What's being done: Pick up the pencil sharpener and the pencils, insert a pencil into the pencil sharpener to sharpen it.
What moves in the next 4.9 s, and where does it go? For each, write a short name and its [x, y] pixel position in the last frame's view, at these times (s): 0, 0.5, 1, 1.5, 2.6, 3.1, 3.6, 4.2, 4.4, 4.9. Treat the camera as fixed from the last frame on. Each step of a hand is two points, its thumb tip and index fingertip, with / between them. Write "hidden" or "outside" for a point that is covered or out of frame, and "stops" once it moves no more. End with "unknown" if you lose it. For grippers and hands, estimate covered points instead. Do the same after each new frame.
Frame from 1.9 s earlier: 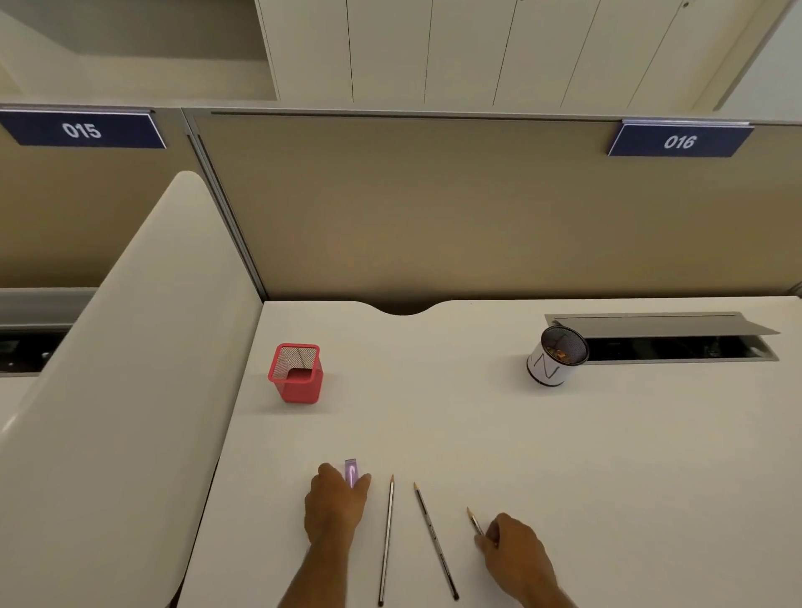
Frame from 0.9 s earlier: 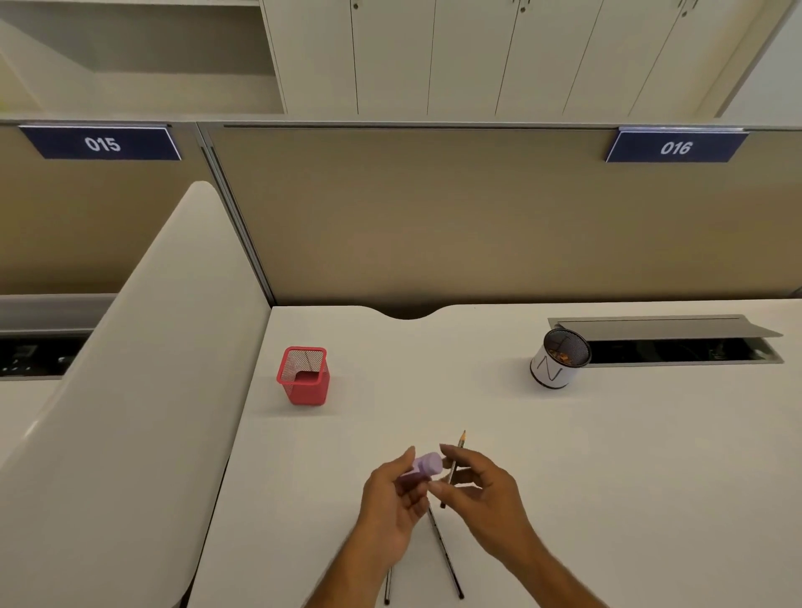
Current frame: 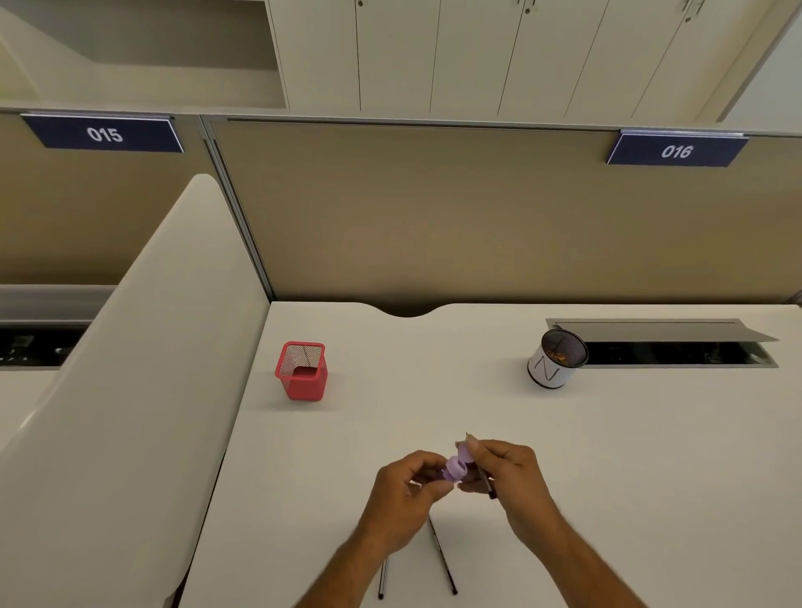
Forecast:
purple pencil sharpener: [449, 470] [424, 445] [430, 454] [441, 466] [445, 455] [445, 458] [449, 457] [443, 462] [445, 456] [432, 444]
short striped pencil: [482, 473] [481, 445] [469, 450] [463, 463] [463, 453] [462, 459] [475, 460] [459, 462] [458, 455] [480, 459]
left hand: [448, 484]/[453, 467] [416, 448]/[425, 435] [419, 452]/[433, 444] [443, 458]/[445, 472] [439, 449]/[449, 448] [447, 450]/[449, 462] [447, 448]/[450, 456] [439, 452]/[444, 468] [444, 448]/[447, 457] [436, 446]/[439, 435]
right hand: [469, 441]/[456, 458] [475, 448]/[471, 439] [465, 457]/[458, 443] [471, 462]/[476, 464] [469, 444]/[478, 473] [479, 468]/[470, 460] [470, 456]/[472, 464] [467, 466]/[471, 471] [457, 448]/[468, 472] [470, 440]/[472, 477]

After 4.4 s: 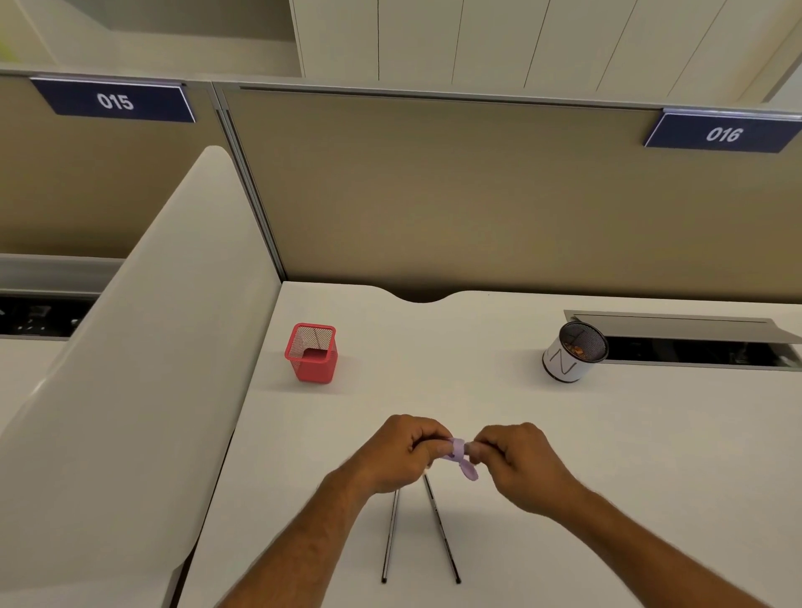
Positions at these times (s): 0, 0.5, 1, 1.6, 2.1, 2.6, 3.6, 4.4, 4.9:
purple pencil sharpener: [455, 449] [442, 436] [442, 436] [445, 442] [438, 446] [443, 448] [442, 448] [452, 456] [444, 444]
short striped pencil: [469, 449] [491, 454] [502, 447] [488, 448] [470, 448] [472, 450] [464, 453] stops
left hand: [455, 440]/[457, 450] [446, 438]/[450, 427] [444, 441]/[449, 426] [451, 446]/[457, 431] [450, 459]/[448, 438] [454, 462]/[452, 444] [454, 450]/[453, 450] [454, 449]/[452, 461] [453, 448]/[453, 443]
right hand: [468, 441]/[478, 466] [482, 434]/[483, 472] [483, 454]/[492, 448] [479, 453]/[479, 442] [476, 455]/[476, 445] [477, 443]/[484, 462] [476, 448]/[479, 471] [486, 455]/[480, 460] [463, 448]/[469, 462]

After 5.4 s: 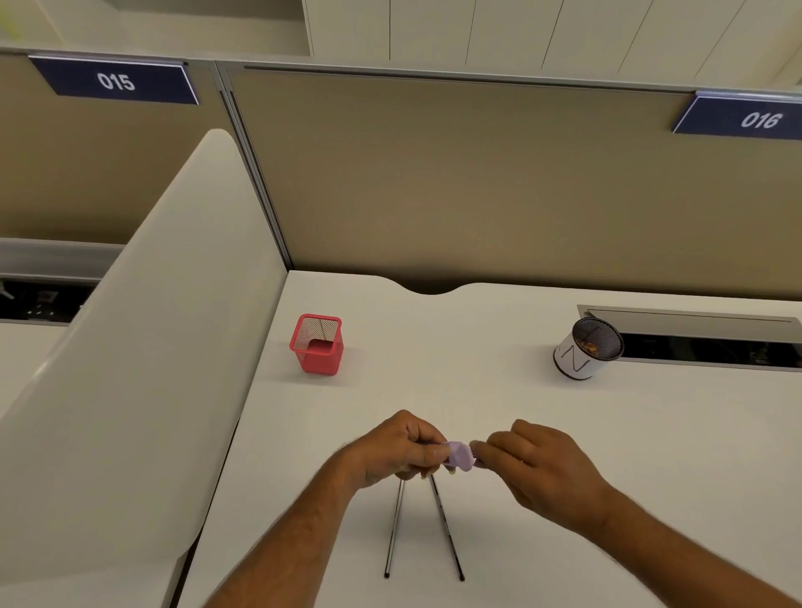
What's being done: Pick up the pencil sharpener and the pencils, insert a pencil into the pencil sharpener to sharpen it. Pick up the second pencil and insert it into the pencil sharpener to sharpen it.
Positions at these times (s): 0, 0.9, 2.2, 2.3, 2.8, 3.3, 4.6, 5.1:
purple pencil sharpener: [456, 455] [449, 448] [451, 445] [447, 442] [457, 449] [450, 447] [428, 438] [425, 435]
short striped pencil: [472, 451] [468, 450] [492, 446] [489, 448] [478, 448] hidden [491, 462] [489, 470]
left hand: [453, 450]/[452, 467] [450, 463]/[460, 437] [460, 457]/[463, 436] [460, 451]/[460, 434] [448, 447]/[443, 451] [461, 449]/[450, 443] [439, 450]/[434, 433] [435, 444]/[431, 428]
right hand: [488, 458]/[475, 444] [475, 442]/[478, 477] [484, 453]/[481, 450] [488, 455]/[491, 448] [489, 453]/[489, 449] [479, 442]/[487, 469] [493, 458]/[481, 478] [483, 473]/[492, 472]

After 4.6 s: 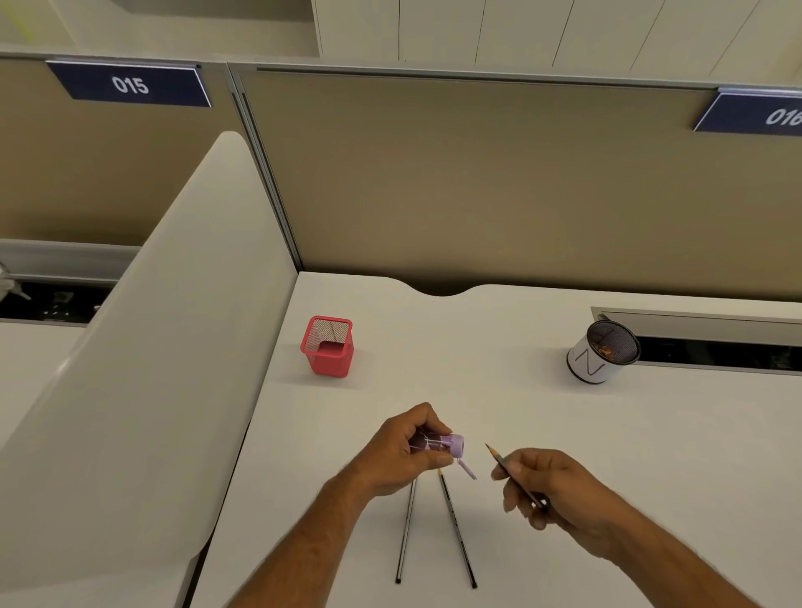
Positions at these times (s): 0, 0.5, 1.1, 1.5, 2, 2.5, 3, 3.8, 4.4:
purple pencil sharpener: [441, 444] [437, 440] [420, 450] [413, 454] [414, 457] [415, 446] [413, 442] [422, 446] [429, 445]
short striped pencil: [515, 478] [510, 483] [501, 494] [501, 505] stops
long striped pencil: [456, 527] [456, 527] [456, 527] [456, 527] [459, 520] [497, 476] [495, 464] stops
left hand: [452, 456]/[447, 439] [448, 450]/[444, 434] [432, 457]/[431, 444] [425, 461]/[424, 446] [427, 462]/[424, 448] [427, 449]/[427, 436] [424, 444]/[426, 431] [437, 445]/[430, 447] [441, 448]/[437, 440]
right hand: [507, 465]/[495, 485] [496, 479]/[506, 478] [490, 495]/[501, 502] [468, 504]/[488, 506] [457, 530]/[471, 540] [515, 489]/[504, 482] [505, 472]/[499, 467] [505, 462]/[507, 457] [500, 447]/[515, 484]

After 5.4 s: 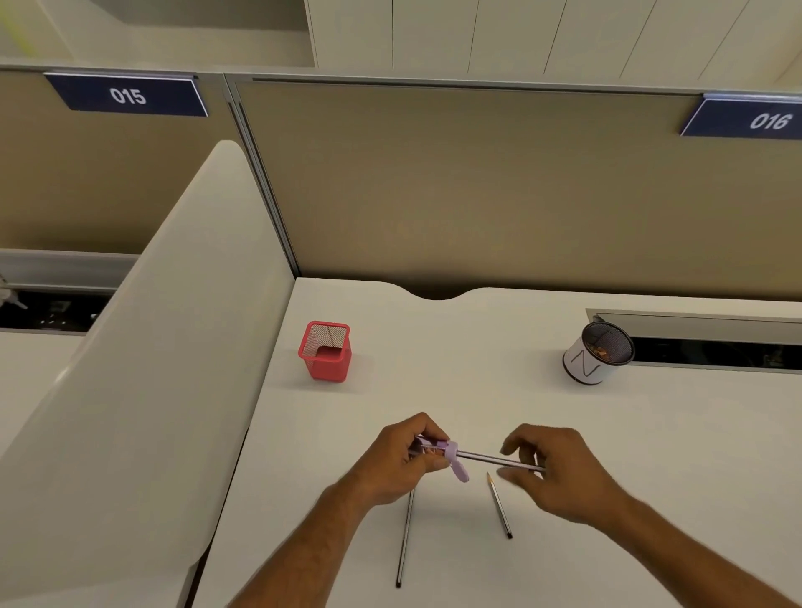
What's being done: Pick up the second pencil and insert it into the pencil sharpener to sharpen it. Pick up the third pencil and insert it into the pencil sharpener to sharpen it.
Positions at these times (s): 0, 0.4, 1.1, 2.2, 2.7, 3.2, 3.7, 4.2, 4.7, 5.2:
purple pencil sharpener: [437, 448] [440, 444] [440, 444] [443, 449] [439, 438] [425, 431] [417, 432] [411, 434] [405, 436] [401, 438]
long striped pencil: [497, 461] [497, 456] [497, 452] [496, 461] [507, 463] [513, 468] [493, 492] [476, 509] stops
left hand: [452, 449]/[447, 444] [452, 448]/[449, 441] [455, 445]/[448, 441] [452, 462]/[451, 442] [437, 447]/[445, 432] [434, 443]/[429, 424] [429, 439]/[424, 423] [423, 440]/[419, 427] [417, 443]/[414, 429] [413, 445]/[409, 431]
right hand: [498, 467]/[504, 460] [506, 453]/[519, 465] [506, 453]/[519, 453] [498, 462]/[514, 473] [502, 451]/[510, 487] [506, 468]/[507, 477] [480, 486]/[488, 486] [471, 502]/[475, 509] [420, 506]/[442, 515] [409, 516]/[417, 522]

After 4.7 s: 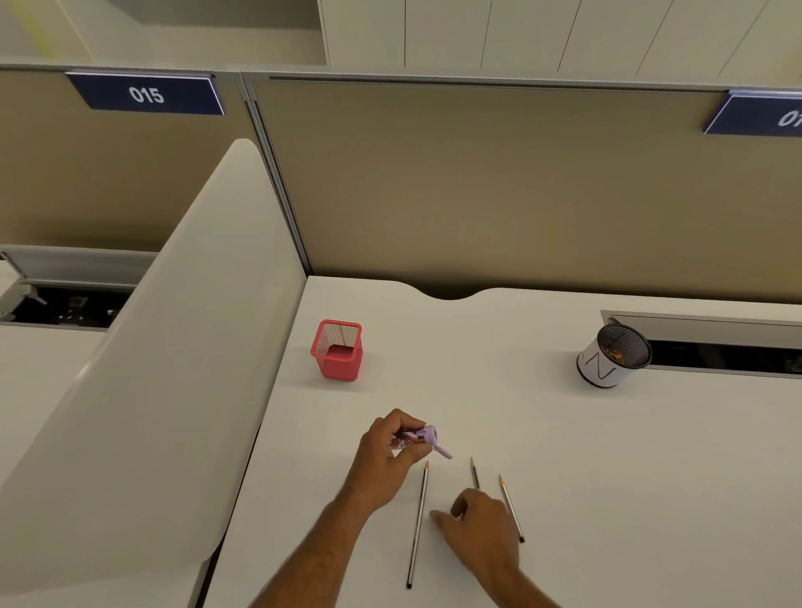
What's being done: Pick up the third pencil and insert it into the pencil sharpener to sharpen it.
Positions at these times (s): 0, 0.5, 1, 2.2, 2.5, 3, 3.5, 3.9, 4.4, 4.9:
purple pencil sharpener: [417, 436] [413, 439] [423, 443] [455, 431] [453, 410] [449, 402] [445, 397] [455, 402] [468, 410] [467, 410]
long striped pencil: [419, 524] [422, 520] [501, 463] [535, 447] [539, 429] [535, 424] [525, 425] [545, 423] [563, 435] [559, 419]
left hand: [429, 444]/[427, 430] [425, 446]/[421, 431] [433, 448]/[433, 435] [466, 431]/[465, 424] [460, 418]/[466, 399] [458, 409]/[462, 393] [452, 403]/[458, 388] [462, 411]/[466, 394] [473, 419]/[479, 407] [472, 421]/[474, 400]
right hand: [432, 507]/[453, 517] [420, 516]/[428, 523] [501, 471]/[495, 464] [548, 450]/[543, 432] [548, 429]/[552, 440] [533, 436]/[532, 421] [520, 412]/[517, 439] [537, 428]/[538, 423] [544, 423]/[567, 463] [556, 420]/[564, 414]

